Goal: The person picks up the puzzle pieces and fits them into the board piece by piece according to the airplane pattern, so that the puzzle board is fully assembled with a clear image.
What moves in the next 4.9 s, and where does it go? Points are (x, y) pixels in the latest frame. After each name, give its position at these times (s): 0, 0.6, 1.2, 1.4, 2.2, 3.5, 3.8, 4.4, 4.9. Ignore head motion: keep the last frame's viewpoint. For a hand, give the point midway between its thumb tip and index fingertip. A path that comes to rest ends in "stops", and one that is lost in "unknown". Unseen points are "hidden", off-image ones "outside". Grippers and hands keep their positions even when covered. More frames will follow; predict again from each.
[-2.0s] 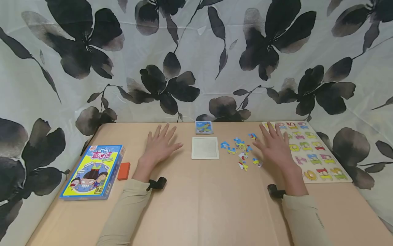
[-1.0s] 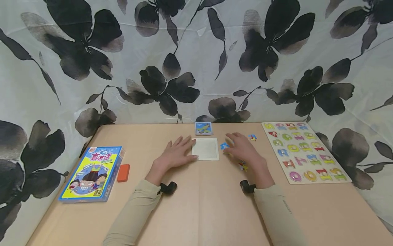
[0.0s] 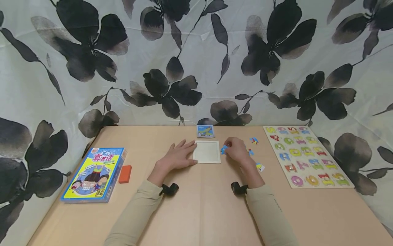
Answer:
blue sky corner puzzle piece: (224, 149) (211, 146) (200, 147) (200, 148) (199, 145) stops
blue sky edge puzzle piece: (239, 144) (239, 144) (239, 144) (239, 144) (239, 144) (237, 144) (235, 145) (230, 140) (213, 145)
right hand: (225, 148) (210, 141) (202, 144) (202, 146) (202, 147) (237, 144) (235, 146) (229, 139) (216, 143)

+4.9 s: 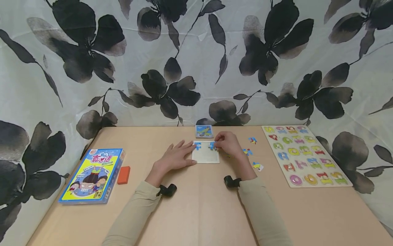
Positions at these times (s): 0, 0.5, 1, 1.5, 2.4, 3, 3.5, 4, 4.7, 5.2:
blue sky edge puzzle piece: (212, 146) (203, 144) stops
right hand: (214, 143) (205, 142) (206, 144) (205, 145) (208, 146) (208, 146) (219, 142) (243, 136) (253, 142) (251, 141)

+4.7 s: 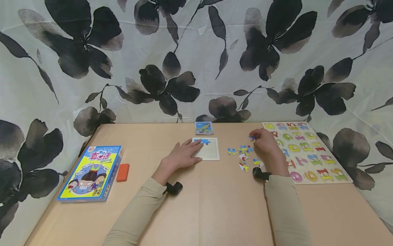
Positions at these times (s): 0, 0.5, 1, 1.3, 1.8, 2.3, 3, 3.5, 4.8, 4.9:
blue corner puzzle piece with orange and yellow: (253, 138) (251, 140) (235, 139) (225, 141) (211, 142) stops
right hand: (253, 139) (251, 138) (234, 137) (225, 137) (211, 138) (211, 139) (210, 141) (212, 143) (220, 139) (223, 140)

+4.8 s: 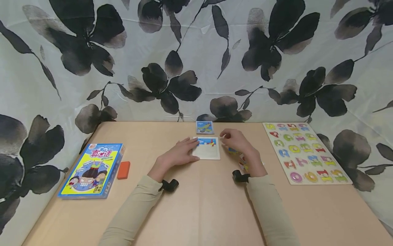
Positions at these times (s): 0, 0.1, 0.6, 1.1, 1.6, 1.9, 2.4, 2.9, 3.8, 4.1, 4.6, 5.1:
blue and yellow edge puzzle piece: (232, 150) (232, 150) (231, 149) (231, 149) (225, 147) (218, 147) (205, 147) (200, 146) stops
right hand: (221, 138) (224, 140) (231, 151) (232, 152) (226, 147) (219, 146) (207, 147) (202, 147) stops

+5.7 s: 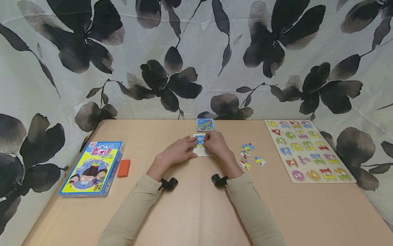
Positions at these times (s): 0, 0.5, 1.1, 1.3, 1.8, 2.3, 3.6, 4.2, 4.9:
yellow and blue airplane body puzzle piece: (245, 146) (245, 146) (245, 146) (245, 147) (244, 148) (244, 149) (244, 149) (242, 148) (212, 145)
right hand: (203, 144) (204, 143) (242, 145) (243, 149) (242, 150) (243, 151) (244, 150) (243, 149) (212, 142)

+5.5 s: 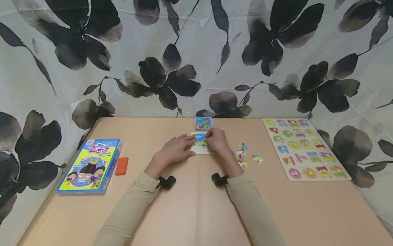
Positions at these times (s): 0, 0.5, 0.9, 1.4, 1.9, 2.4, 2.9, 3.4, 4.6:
right hand: (204, 140) (204, 140) (201, 142) (200, 142) (205, 143) (206, 143) (207, 143) (227, 136) (245, 148)

